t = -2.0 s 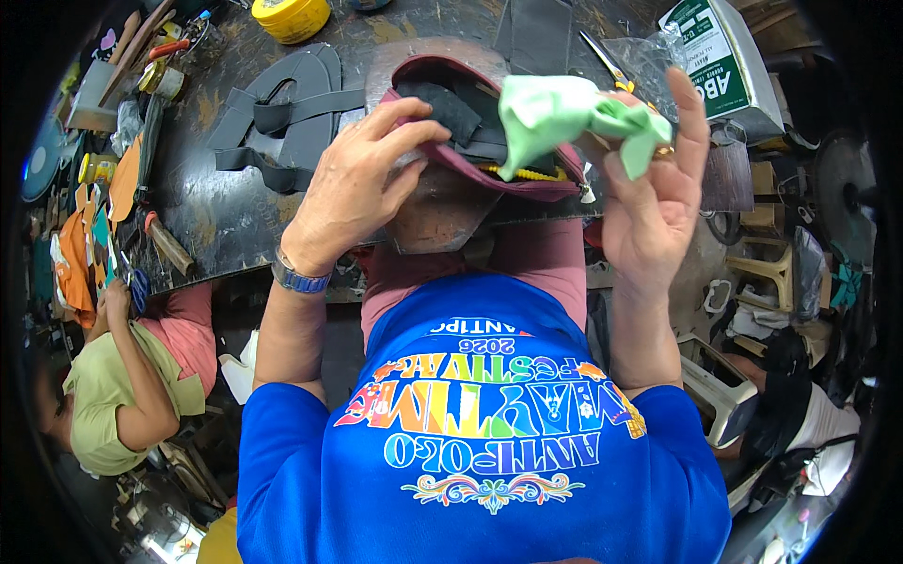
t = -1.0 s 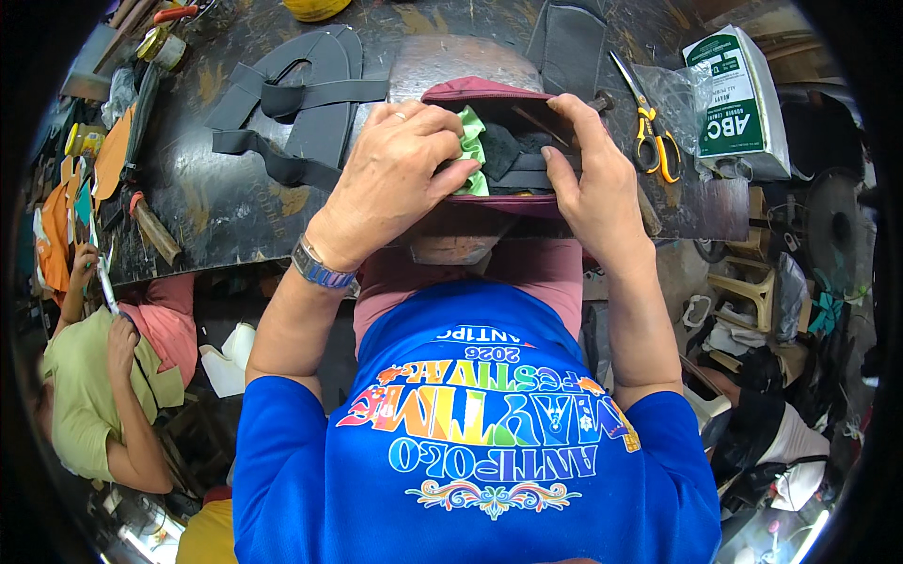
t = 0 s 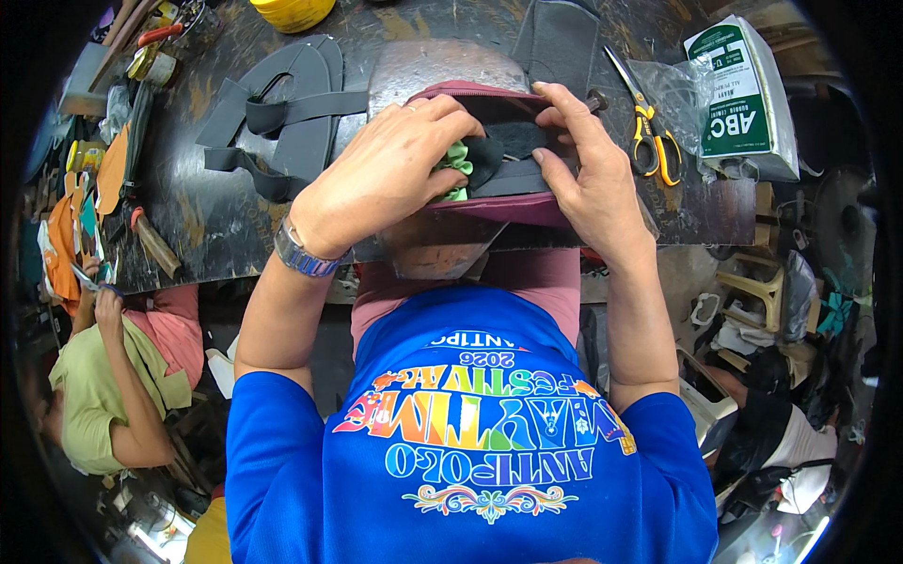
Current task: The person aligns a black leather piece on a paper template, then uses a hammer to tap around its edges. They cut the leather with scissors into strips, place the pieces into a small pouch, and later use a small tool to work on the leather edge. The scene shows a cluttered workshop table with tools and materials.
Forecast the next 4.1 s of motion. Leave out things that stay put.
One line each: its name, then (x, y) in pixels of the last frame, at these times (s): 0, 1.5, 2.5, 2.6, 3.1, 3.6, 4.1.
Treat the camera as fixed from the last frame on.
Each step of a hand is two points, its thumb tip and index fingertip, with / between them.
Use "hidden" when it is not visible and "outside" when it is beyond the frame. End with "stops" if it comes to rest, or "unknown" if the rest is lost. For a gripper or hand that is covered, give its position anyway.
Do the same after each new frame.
maroon zip pouch: (497, 152) (493, 146) (498, 165) (500, 165) (516, 167) (523, 161) (519, 17)
light green cloth: (454, 166) hidden (448, 149) (449, 151) (463, 129) hidden hidden
thin awl with green wrap: hidden hidden (613, 139) (616, 144) (620, 174) (635, 200) (650, 226)
left hand: (453, 176)/(472, 132) (438, 204)/(454, 180) (458, 256)/(463, 190) (443, 234)/(452, 192) (466, 189)/(462, 164) (497, 146)/(483, 117) (487, 5)/outside
right hand: (545, 152)/(543, 84) (502, 179)/(477, 136) (635, 170)/(642, 126) (636, 179)/(638, 132) (625, 193)/(636, 130) (650, 191)/(618, 160) (633, 218)/(612, 187)

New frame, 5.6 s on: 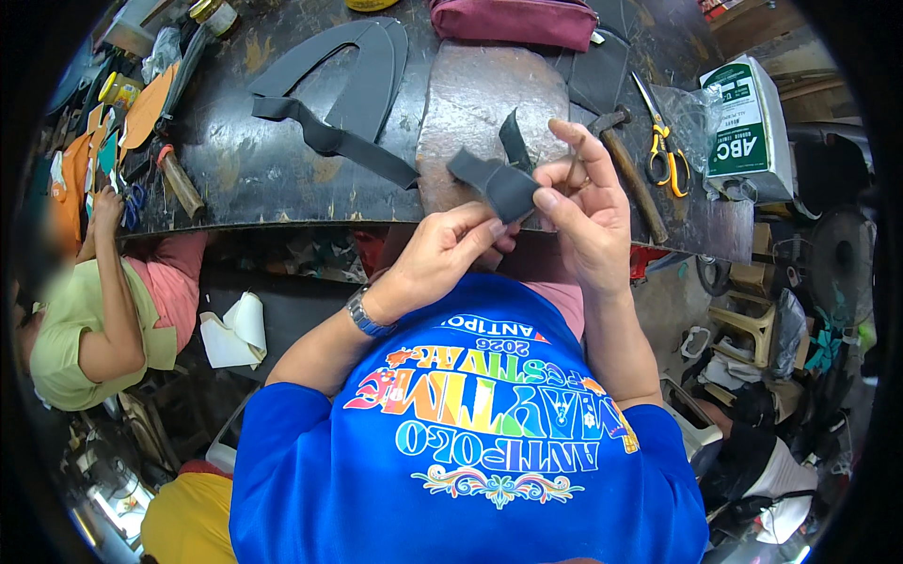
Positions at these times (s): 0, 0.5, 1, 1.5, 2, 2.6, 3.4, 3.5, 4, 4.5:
thin awl with green wrap: (571, 166) (564, 197) (555, 227) (562, 229) (564, 227) hidden hidden hidden (588, 213) (567, 208)
short black leather strap: (501, 180) (497, 193) (485, 204) (480, 208) (479, 211) (476, 195) (471, 185) (473, 180) (461, 158) (471, 162)
left hand: (503, 230)/(516, 220) (493, 200)/(506, 186) (499, 222)/(506, 196) (506, 230)/(514, 208) (501, 233)/(509, 208) (510, 239)/(514, 216) (494, 224)/(498, 198) (494, 220)/(499, 196) (488, 194)/(492, 167) (488, 195)/(496, 168)
right hand: (537, 199)/(552, 128) (532, 242)/(550, 174) (523, 250)/(540, 220) (531, 246)/(557, 214) (530, 240)/(559, 204) (523, 245)/(556, 198) (521, 241)/(567, 176) (512, 244)/(547, 173) (569, 202)/(529, 188) (570, 204)/(563, 185)

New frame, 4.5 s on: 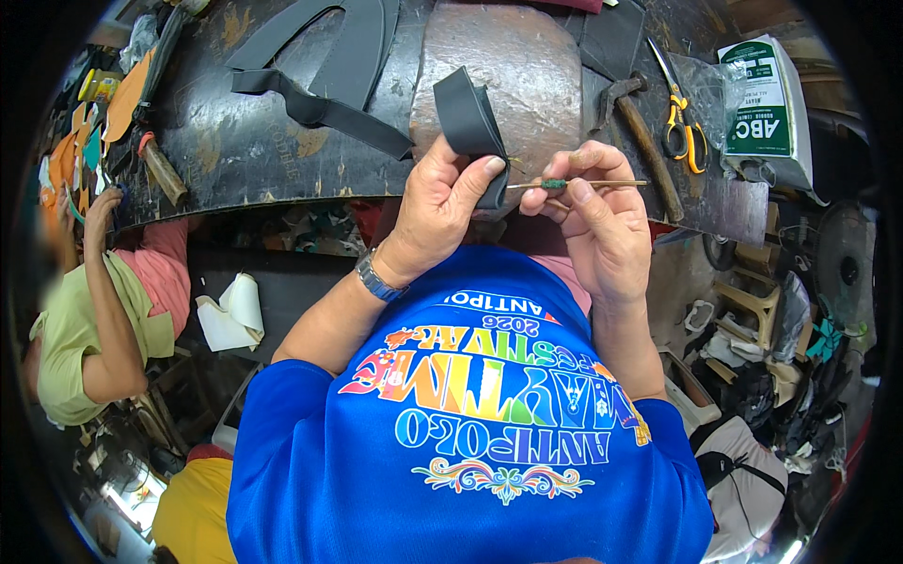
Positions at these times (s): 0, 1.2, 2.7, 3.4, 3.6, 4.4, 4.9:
thin awl with green wrap: (581, 183) (551, 176) (588, 168) hidden hidden hidden hidden
short black leather strap: (473, 130) (485, 131) (496, 142) (449, 120) (467, 103) (509, 83) (509, 83)
left hand: (492, 166)/(500, 136) (502, 170)/(512, 148) (511, 172)/(517, 153) (454, 129)/(474, 135) (461, 113)/(478, 121) (295, 7)/(298, 2) outside
right hand: (586, 179)/(577, 157) (562, 160)/(540, 169) (588, 155)/(561, 153) (476, 140)/(479, 121) (495, 120)/(500, 103) outside unknown

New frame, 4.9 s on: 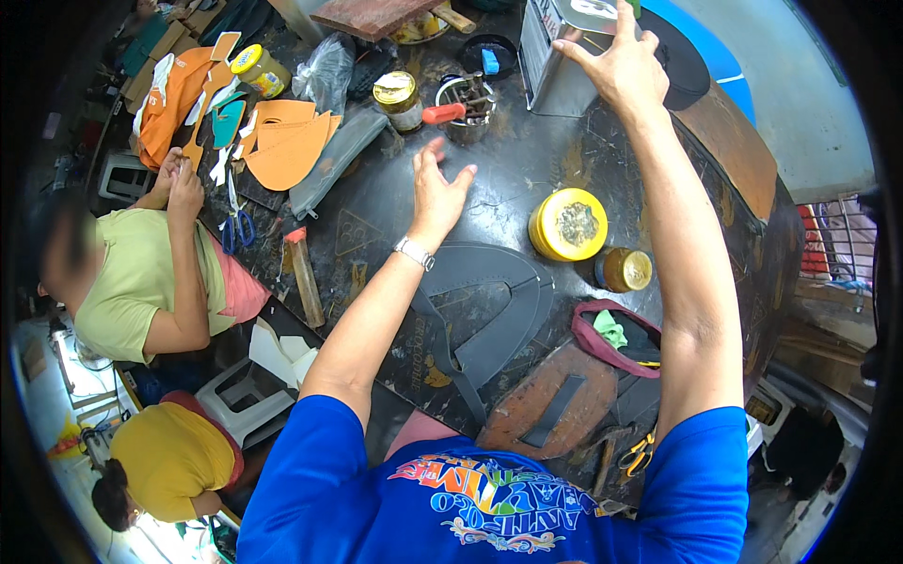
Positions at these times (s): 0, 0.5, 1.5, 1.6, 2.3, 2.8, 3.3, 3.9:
large rectangular metal glue can: (569, 56) (576, 38) (591, 26) stops
round tin of tools with red handle: (464, 107) (465, 106) (545, 143) stops
blue-handled brush: (490, 61) (490, 61) (499, 61) (502, 61) (517, 56) (521, 59) (510, 80) (477, 84)
round black bowl: (488, 58) (488, 58) (488, 58) (488, 58) (492, 59) (489, 70) (460, 126) (441, 143)
left hand: (473, 170)/(442, 138) (485, 143)/(441, 99) (477, 110)/(436, 77) (479, 103)/(429, 66) (509, 84)/(458, 32) (507, 100)/(459, 46) (481, 158)/(431, 104) (465, 178)/(414, 124)
right hand: (561, 46)/(631, 5) (591, 45)/outside (492, 78)/(508, 46) (504, 74)/(511, 40) (522, 68)/(524, 43) (525, 71)/(528, 52) (511, 87)/(518, 79) (484, 81)/(481, 70)

